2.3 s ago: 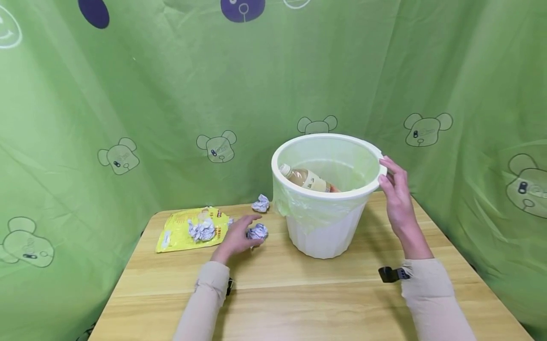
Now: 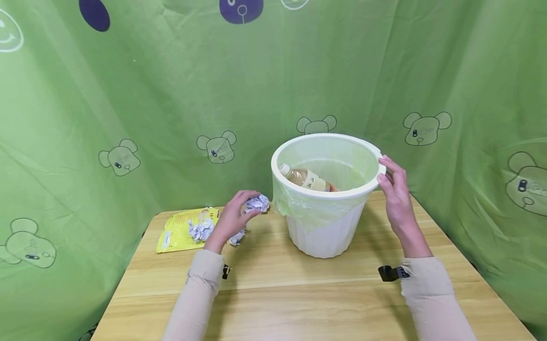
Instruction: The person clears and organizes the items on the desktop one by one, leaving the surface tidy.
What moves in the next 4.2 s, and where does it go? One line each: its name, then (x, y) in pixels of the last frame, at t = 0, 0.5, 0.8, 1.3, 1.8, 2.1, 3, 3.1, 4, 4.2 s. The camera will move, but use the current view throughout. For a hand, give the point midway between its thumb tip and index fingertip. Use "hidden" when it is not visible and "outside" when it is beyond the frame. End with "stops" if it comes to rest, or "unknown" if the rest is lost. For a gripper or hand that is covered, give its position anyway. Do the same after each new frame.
crumpled paper ball: (256, 204) (254, 189) (251, 178) (254, 169) (263, 157) (273, 153) (303, 159) (306, 161) hidden hidden
left hand: (273, 201) (272, 186) (268, 176) (271, 165) (280, 155) (291, 151) (320, 158) (323, 159) (325, 165) (321, 164)

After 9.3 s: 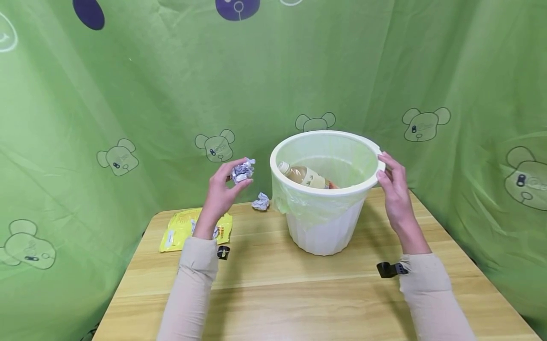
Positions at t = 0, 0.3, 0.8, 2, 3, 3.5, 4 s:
crumpled paper ball: (243, 171) (244, 166) (245, 160) (266, 153) (297, 155) (307, 158) hidden
left hand: (263, 170) (264, 166) (265, 160) (286, 152) (317, 155) (326, 158) (320, 159)

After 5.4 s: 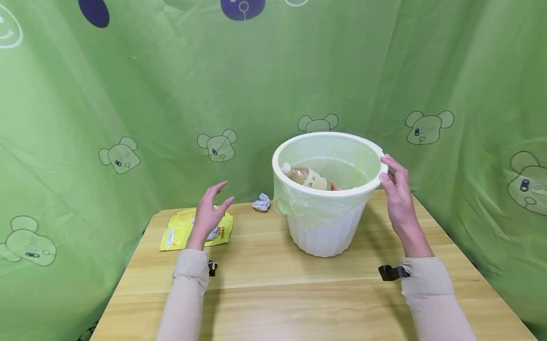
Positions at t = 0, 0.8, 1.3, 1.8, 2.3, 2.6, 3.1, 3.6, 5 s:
crumpled paper ball: (211, 232) (211, 232) (208, 225) (208, 226) (207, 225) (206, 227) (206, 227) (211, 220) (220, 194)
left hand: (244, 188) (229, 211) (227, 221) (223, 226) (222, 227) (220, 229) (219, 229) (224, 221) (232, 198)

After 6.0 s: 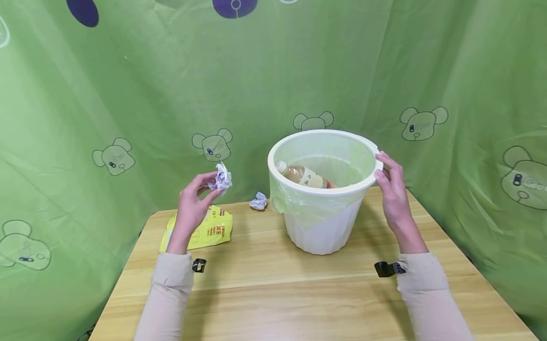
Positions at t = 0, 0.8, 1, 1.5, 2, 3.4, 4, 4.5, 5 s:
crumpled paper ball: (221, 177) (244, 160) (249, 158) (269, 155) (289, 158) (325, 185) stops
left hand: (234, 182) (254, 166) (259, 163) (277, 161) (298, 161) (317, 167) (299, 160) (271, 157) (269, 178)

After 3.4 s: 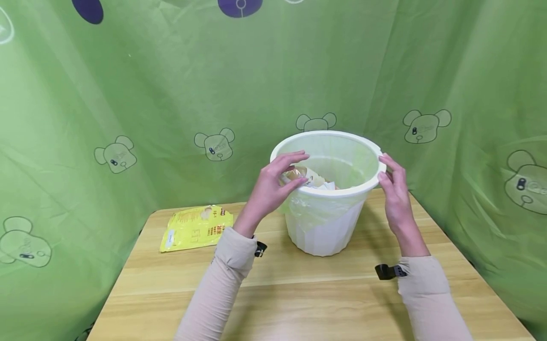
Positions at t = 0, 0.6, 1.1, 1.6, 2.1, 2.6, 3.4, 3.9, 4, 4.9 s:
left hand: (320, 168) (302, 161) (273, 157) (271, 178) (275, 192) (278, 202) (278, 207) (275, 209) (275, 209) (271, 198)

